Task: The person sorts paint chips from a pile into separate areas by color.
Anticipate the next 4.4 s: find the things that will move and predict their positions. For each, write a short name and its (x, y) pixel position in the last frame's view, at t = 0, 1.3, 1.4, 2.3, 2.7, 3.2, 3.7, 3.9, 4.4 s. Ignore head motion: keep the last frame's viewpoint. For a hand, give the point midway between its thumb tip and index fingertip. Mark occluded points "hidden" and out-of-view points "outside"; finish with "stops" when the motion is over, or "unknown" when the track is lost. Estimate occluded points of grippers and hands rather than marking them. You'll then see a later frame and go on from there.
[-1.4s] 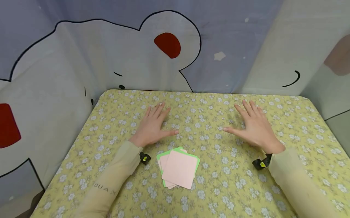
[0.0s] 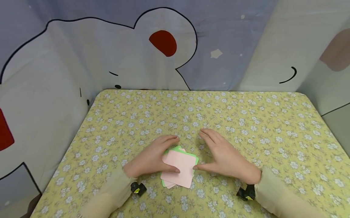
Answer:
pink square paint chip: (179, 169) (183, 163) (183, 163) (182, 142) (180, 137) (176, 126) (173, 119) stops
left hand: (178, 154) (177, 160) (177, 159) (175, 140) (173, 135) (169, 125) (167, 118) stops
right hand: (194, 148) (188, 163) (188, 162) (188, 142) (186, 137) (181, 126) (178, 120) stops

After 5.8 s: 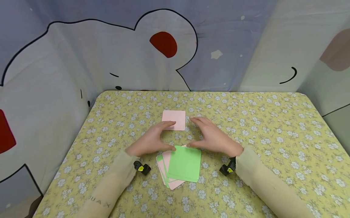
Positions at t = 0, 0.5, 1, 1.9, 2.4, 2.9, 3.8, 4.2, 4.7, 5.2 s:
green square paint chip: (185, 161) (185, 161) (185, 161) (185, 163) (185, 163) (187, 160) (197, 149) (203, 144) (210, 137) (212, 126)
left hand: (174, 135) (176, 141) (179, 149) (180, 159) (181, 159) (181, 157) (188, 147) (195, 143) (201, 135) (204, 126)
right hand: (187, 130) (188, 136) (191, 143) (191, 159) (191, 164) (193, 160) (202, 149) (208, 144) (213, 136) (214, 126)

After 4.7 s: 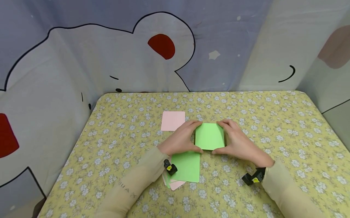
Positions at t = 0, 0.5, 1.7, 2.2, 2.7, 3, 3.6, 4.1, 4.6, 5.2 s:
green square paint chip: (209, 136) (211, 126) (212, 122) stops
left hand: (201, 135) (203, 126) (203, 120) (198, 122) (191, 130) (187, 135) (184, 142) (182, 148) (181, 157) (180, 160)
right hand: (212, 136) (214, 125) (214, 120) (210, 121) (206, 128) (204, 133) (200, 141) (198, 145) (196, 149) (192, 157)

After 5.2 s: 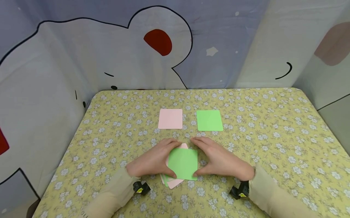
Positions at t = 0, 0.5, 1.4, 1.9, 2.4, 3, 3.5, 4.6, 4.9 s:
green square paint chip: (182, 163) (182, 163) (184, 162) (187, 157) (191, 153) (198, 144) (204, 139) (211, 121) (211, 118)
left hand: (178, 158) (177, 159) (179, 159) (180, 155) (183, 151) (190, 143) (196, 138) (204, 121) (203, 118)
right hand: (190, 156) (189, 161) (189, 162) (192, 156) (195, 152) (201, 144) (207, 139) (213, 121) (212, 118)

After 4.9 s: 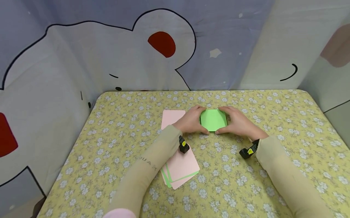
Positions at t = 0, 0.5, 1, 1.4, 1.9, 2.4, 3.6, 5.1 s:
left hand: (206, 119) (206, 121) (205, 121) (204, 119) (201, 121) (200, 123) (191, 134) (177, 158)
right hand: (215, 119) (213, 120) (214, 120) (214, 119) (215, 121) (214, 123) (209, 130) (189, 153)

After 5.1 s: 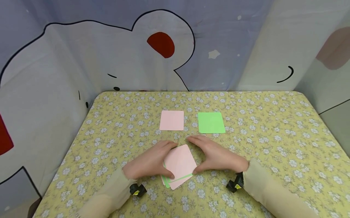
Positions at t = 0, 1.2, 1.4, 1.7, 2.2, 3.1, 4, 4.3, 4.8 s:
pink square paint chip: (180, 162) (183, 162) (183, 160) (183, 156) (182, 151) (181, 135) (174, 117) (173, 118) (172, 120)
left hand: (176, 158) (176, 161) (176, 159) (177, 156) (176, 151) (174, 133) (167, 117) stops
right hand: (188, 154) (186, 160) (186, 157) (187, 154) (186, 150) (185, 134) (179, 117) (177, 117) (176, 119)

